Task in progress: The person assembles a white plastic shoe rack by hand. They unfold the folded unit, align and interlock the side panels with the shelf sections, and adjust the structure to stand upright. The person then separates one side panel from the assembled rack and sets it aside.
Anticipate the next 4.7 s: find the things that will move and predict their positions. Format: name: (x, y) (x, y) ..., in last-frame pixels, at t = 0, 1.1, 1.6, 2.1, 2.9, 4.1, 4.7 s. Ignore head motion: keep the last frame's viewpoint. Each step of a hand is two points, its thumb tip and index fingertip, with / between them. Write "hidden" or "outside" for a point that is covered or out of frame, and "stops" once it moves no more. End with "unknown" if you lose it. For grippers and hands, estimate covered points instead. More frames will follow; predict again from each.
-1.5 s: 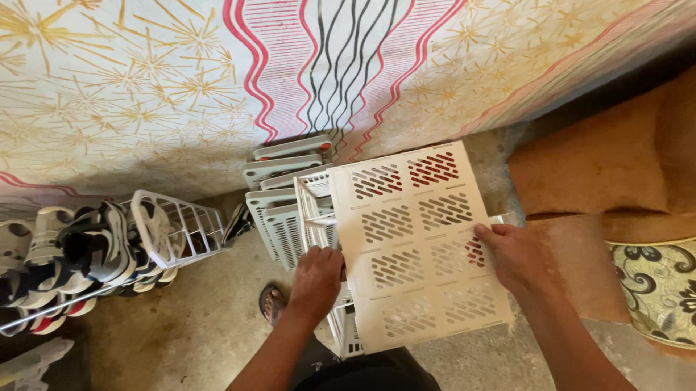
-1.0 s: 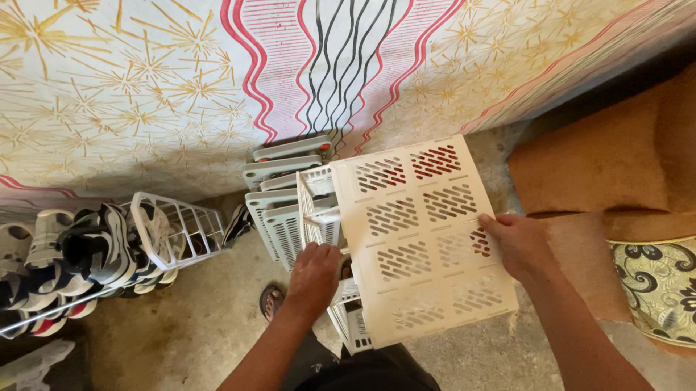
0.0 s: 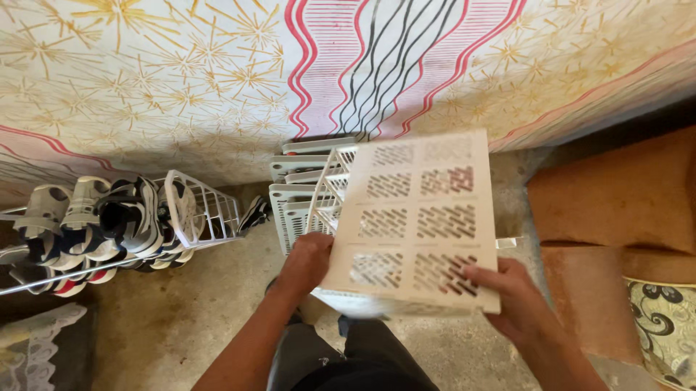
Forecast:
white slotted plastic rack with dividers: (405, 223) (402, 228) (382, 191) (360, 203) (365, 195) (361, 222) (364, 235)
left hand: (333, 246)/(335, 247) (313, 235)/(316, 228) (276, 202)/(276, 198) (266, 210)/(266, 206) (269, 221)/(268, 211) (270, 178)/(277, 171) (279, 175)/(274, 158)
right hand: (467, 269)/(453, 261) (450, 281)/(434, 265) (406, 282)/(392, 263) (385, 280)/(376, 269) (398, 293)/(390, 289) (426, 313)/(423, 297) (426, 290)/(419, 277)

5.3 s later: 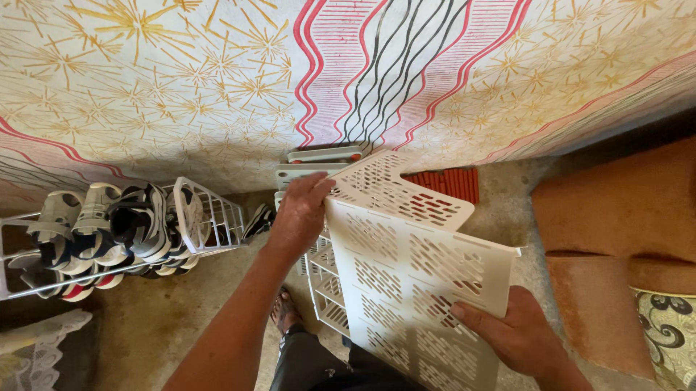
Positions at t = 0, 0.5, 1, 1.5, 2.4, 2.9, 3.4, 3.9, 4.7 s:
white slotted plastic rack with dividers: (397, 258) (393, 260) (399, 256) (389, 238) (375, 249) (366, 232) (379, 236) (384, 233) (410, 253)
left hand: (320, 200)/(331, 180) (308, 194)/(325, 180) (311, 183)/(330, 169) (325, 190)/(339, 208) (316, 193)/(320, 198) (310, 191)/(321, 196) (306, 198)/(327, 200) (299, 207)/(317, 195) (357, 176)/(373, 177)
right hand: (461, 309)/(452, 293) (455, 309)/(450, 303) (464, 312)/(453, 300) (435, 309)/(433, 313) (416, 330)/(409, 325) (392, 332)/(392, 302) (374, 346)/(374, 305) (380, 356)/(372, 313) (461, 313)/(461, 325)

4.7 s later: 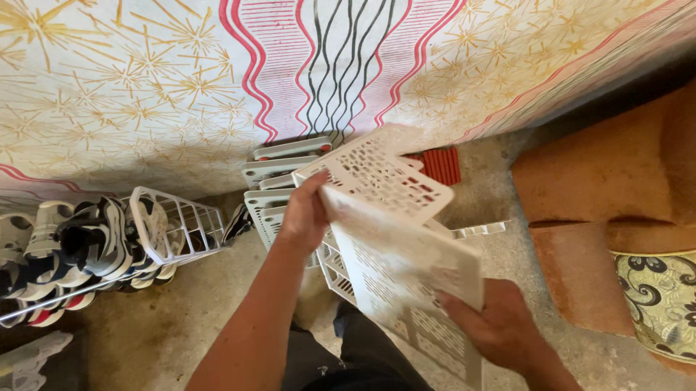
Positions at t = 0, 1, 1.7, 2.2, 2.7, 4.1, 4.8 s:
white slotted plastic rack with dividers: (386, 244) (426, 245) (384, 233) (365, 225) (384, 221) (391, 220) (414, 220)
left hand: (323, 172)/(342, 170) (348, 211)/(353, 215) (339, 217)/(349, 223) (320, 217)/(327, 211) (329, 194)/(343, 188) (321, 217)/(333, 213) (309, 214)/(332, 206)
right hand: (442, 298)/(444, 309) (486, 284)/(475, 276) (418, 339)/(416, 316) (398, 340)/(387, 310) (410, 338)/(405, 302) (448, 335)/(435, 305) (451, 348)/(434, 307)

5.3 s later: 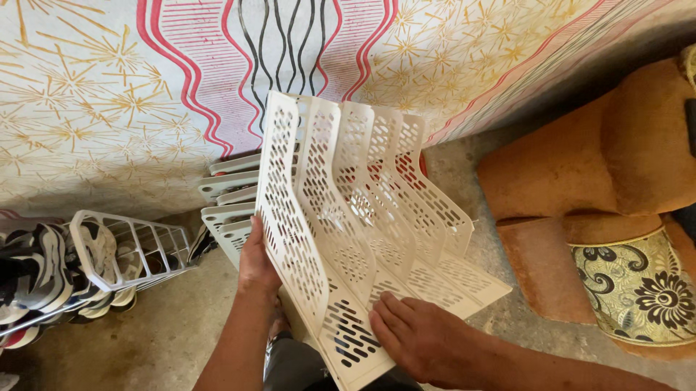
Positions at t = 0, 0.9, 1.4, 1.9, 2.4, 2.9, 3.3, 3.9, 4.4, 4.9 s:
white slotted plastic rack with dividers: (359, 228) (325, 214) (327, 214) (351, 242) (335, 233) (332, 259) (336, 257) (329, 263) (326, 258) (335, 244)
left hand: (255, 218)/(280, 208) (219, 240)/(257, 226) (219, 252)/(254, 233) (256, 260)/(275, 246) (238, 276)/(270, 271) (279, 269)/(313, 259) (281, 245)/(311, 233) (267, 240)/(292, 226) (264, 239)/(286, 224) (266, 234)/(287, 219)
right hand: (402, 351)/(376, 311) (388, 343)/(372, 312) (465, 324)/(418, 315) (410, 302)/(399, 282) (393, 319)/(382, 289) (481, 327)/(457, 287) (476, 267)/(459, 273) (476, 258)/(463, 262) (461, 256)/(454, 259) (469, 255)/(459, 256)

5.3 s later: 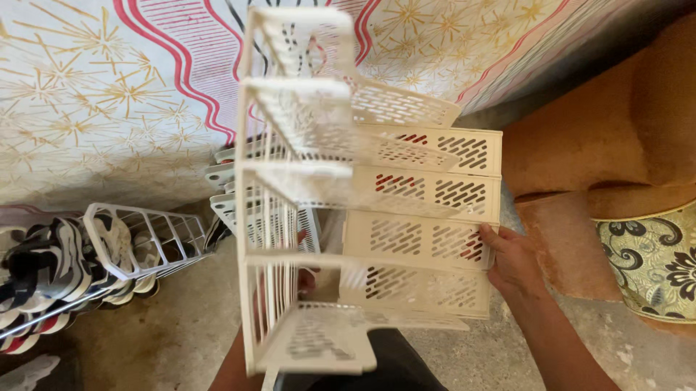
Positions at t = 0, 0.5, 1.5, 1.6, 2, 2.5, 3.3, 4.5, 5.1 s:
white slotted plastic rack with dividers: (348, 206) (357, 196) (361, 194) (360, 195) (324, 166) (353, 176) (379, 186) (402, 204) (408, 192)
left hand: (278, 246)/(300, 231) (279, 266)/(303, 249) (294, 270)/(313, 271) (282, 244)/(309, 247) (258, 196)/(292, 196) (276, 201)/(300, 210) (298, 216)/(323, 231) (347, 210)/(343, 194) (333, 198)/(333, 190)
right hand: (485, 224)/(472, 227) (484, 221)/(473, 221) (481, 211)/(470, 212) (484, 207)/(472, 209) (455, 166)/(459, 157) (466, 239)/(461, 206) (452, 189)/(457, 160) (502, 196)/(519, 161) (361, 277)/(362, 225)

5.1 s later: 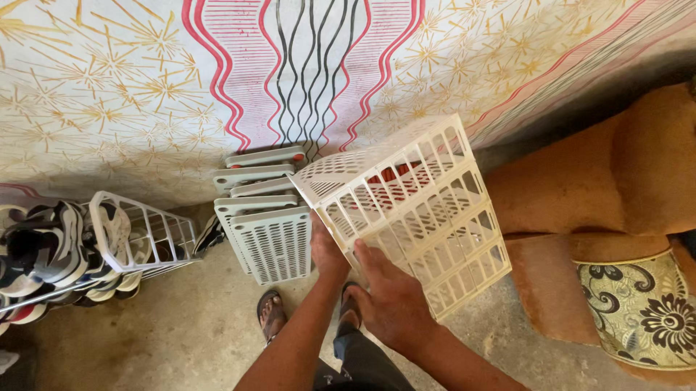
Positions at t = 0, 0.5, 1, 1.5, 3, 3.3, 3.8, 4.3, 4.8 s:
white slotted plastic rack with dividers: (405, 215) (403, 224) (397, 228) (384, 231) (375, 194) (386, 190) (399, 178) (391, 172) (388, 158)
left hand: (330, 212)/(330, 205) (327, 228)/(309, 223) (338, 237)/(314, 225) (347, 245)/(308, 216) (329, 214)/(301, 207) (344, 210)/(309, 206) (353, 221)/(318, 214) (390, 245)/(347, 214) (362, 227)/(331, 198)
right hand: (353, 291)/(361, 240) (366, 279)/(362, 244) (368, 279)/(374, 238) (335, 238)/(350, 193) (380, 253)/(386, 213) (393, 232)/(385, 204) (389, 229)/(380, 210) (416, 199)/(414, 171) (387, 226)/(399, 183)

